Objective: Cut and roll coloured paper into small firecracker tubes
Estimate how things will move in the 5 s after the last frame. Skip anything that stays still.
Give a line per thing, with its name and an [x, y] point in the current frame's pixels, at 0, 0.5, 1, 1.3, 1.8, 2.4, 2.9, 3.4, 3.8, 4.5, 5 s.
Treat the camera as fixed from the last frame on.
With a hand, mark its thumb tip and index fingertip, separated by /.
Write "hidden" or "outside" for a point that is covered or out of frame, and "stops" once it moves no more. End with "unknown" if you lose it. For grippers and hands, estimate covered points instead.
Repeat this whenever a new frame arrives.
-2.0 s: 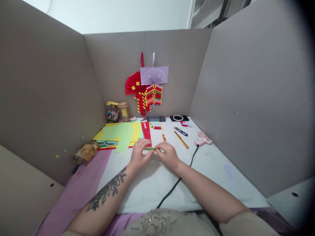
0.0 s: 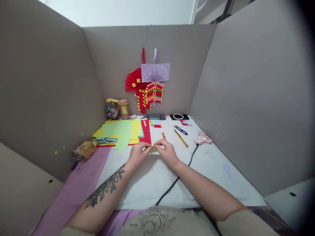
small green paper piece: [153, 149] [155, 147] [154, 148] [154, 148] [153, 153] [152, 151] [153, 151] [148, 145] [136, 150] stops
yellow craft knife: [182, 138] [182, 138] [182, 138] [182, 138] [182, 138] [182, 138] [182, 138] [182, 138] [178, 136] [152, 149] [152, 150]
left hand: [151, 147]/[152, 148] [149, 145]/[149, 146] [149, 145]/[150, 146] [149, 145]/[150, 146] [151, 149]/[152, 151] [150, 147]/[150, 149] [149, 147]/[150, 149] [145, 143]/[145, 145] [135, 146]/[132, 141] [135, 155]/[135, 148] [135, 155]/[135, 149]
right hand: [156, 145]/[155, 146] [158, 141]/[160, 144] [157, 142]/[158, 144] [157, 143]/[157, 144] [154, 148]/[153, 150] [154, 146]/[153, 146] [155, 145]/[154, 148] [164, 138]/[162, 137] [182, 138]/[180, 134] [159, 148]/[154, 148] [160, 149]/[154, 148]

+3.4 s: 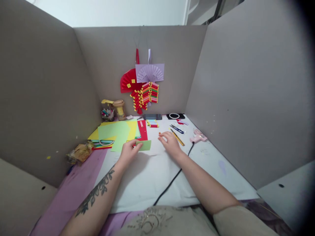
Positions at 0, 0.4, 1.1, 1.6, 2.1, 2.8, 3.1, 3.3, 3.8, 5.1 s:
small green paper piece: [144, 146] [133, 151] [135, 152] [135, 152] [136, 151] [135, 153] [135, 154] [135, 155] hidden [134, 152]
yellow craft knife: [178, 138] [175, 135] [149, 150] [149, 150] [149, 150] [149, 151] [148, 153] [148, 154] [146, 156] [151, 147]
left hand: [141, 144]/[141, 146] [132, 148]/[129, 142] [132, 157]/[132, 149] [132, 157]/[132, 150] [132, 152]/[135, 151] unknown
right hand: [160, 138]/[159, 137] [178, 137]/[177, 134] [156, 148]/[151, 148] [157, 149]/[151, 148] [155, 150]/[149, 149] [154, 150]/[149, 150] [154, 152]/[149, 152] [154, 152]/[149, 153] [152, 155]/[147, 155] [156, 147]/[150, 146]

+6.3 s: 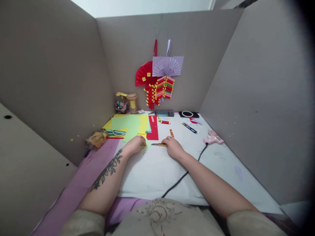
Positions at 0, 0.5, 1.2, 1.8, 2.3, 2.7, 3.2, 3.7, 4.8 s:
small green paper piece: [146, 145] [146, 145] [145, 146] [145, 146] [145, 147] [145, 147] [145, 148] [144, 145] [157, 143]
yellow craft knife: [160, 144] [160, 145] [158, 145] [158, 146] [157, 148] [154, 150] [145, 154] [184, 133] [190, 138]
left hand: [142, 146]/[146, 147] [142, 146]/[146, 147] [142, 146]/[149, 145] [143, 146]/[149, 145] [143, 146]/[149, 145] [143, 146]/[149, 146] [143, 146]/[148, 146] [140, 142]/[139, 139] [151, 142]/[151, 143]
right hand: [167, 145]/[161, 144] [167, 144]/[161, 144] [163, 144]/[158, 143] [163, 145]/[158, 144] [163, 146]/[157, 146] [160, 149]/[155, 148] [153, 154]/[148, 153] [189, 136]/[185, 132] [163, 142]/[163, 139]

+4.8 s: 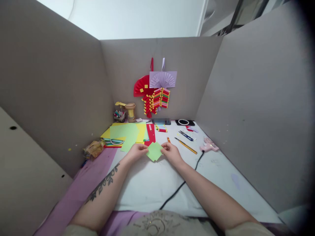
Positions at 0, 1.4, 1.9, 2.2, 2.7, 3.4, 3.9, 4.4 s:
small green paper piece: [155, 151] [155, 152] [155, 151] [154, 159] [155, 160] [154, 163] stops
left hand: [149, 151]/[149, 151] [137, 138]/[134, 134] [150, 147]/[150, 145] [152, 153]/[154, 149] [147, 152]/[149, 151] [95, 140]/[96, 139] unknown
right hand: [161, 150]/[161, 148] [161, 152]/[161, 150] [160, 152]/[160, 149] [158, 153]/[156, 152] [161, 153]/[158, 152] [159, 156]/[157, 154] stops

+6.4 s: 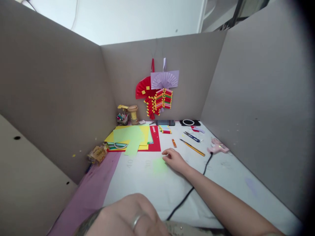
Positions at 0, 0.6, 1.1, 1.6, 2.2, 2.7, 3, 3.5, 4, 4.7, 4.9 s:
thin white tape roll: [120, 146] [120, 146] [120, 146] [122, 134] [162, 146] [143, 133] [149, 135] [162, 144] [166, 150] stops
right hand: [165, 157]/[163, 155] [158, 152]/[156, 152] [130, 147]/[128, 147] [127, 135]/[128, 136] [168, 150]/[167, 151] [158, 186]/[154, 166] [159, 179]/[155, 161] [172, 148]/[170, 145] [171, 150]/[168, 144] [171, 150]/[166, 146] [173, 146]/[171, 142]

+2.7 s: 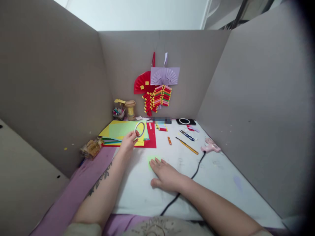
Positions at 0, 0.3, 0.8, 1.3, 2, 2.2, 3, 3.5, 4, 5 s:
small green paper piece: [154, 164] [154, 158] [158, 158] stops
thin white tape roll: [140, 129] [145, 132] [158, 141] [162, 148] stops
left hand: [138, 132]/[139, 135] [146, 137]/[146, 137] [157, 148]/[157, 148] [158, 151]/[159, 152] [158, 151]/[160, 150] [157, 149]/[158, 149] [155, 148]/[157, 152] [156, 149]/[159, 152] [155, 149]/[156, 152] [158, 153]/[160, 154]
right hand: [152, 182]/[149, 163] [153, 175]/[150, 158] [168, 146]/[166, 143] [167, 147]/[164, 142] [167, 148]/[163, 144] [169, 144]/[167, 140] [169, 146]/[166, 142] [168, 147]/[165, 148] [171, 146]/[169, 141] [168, 148]/[166, 147]

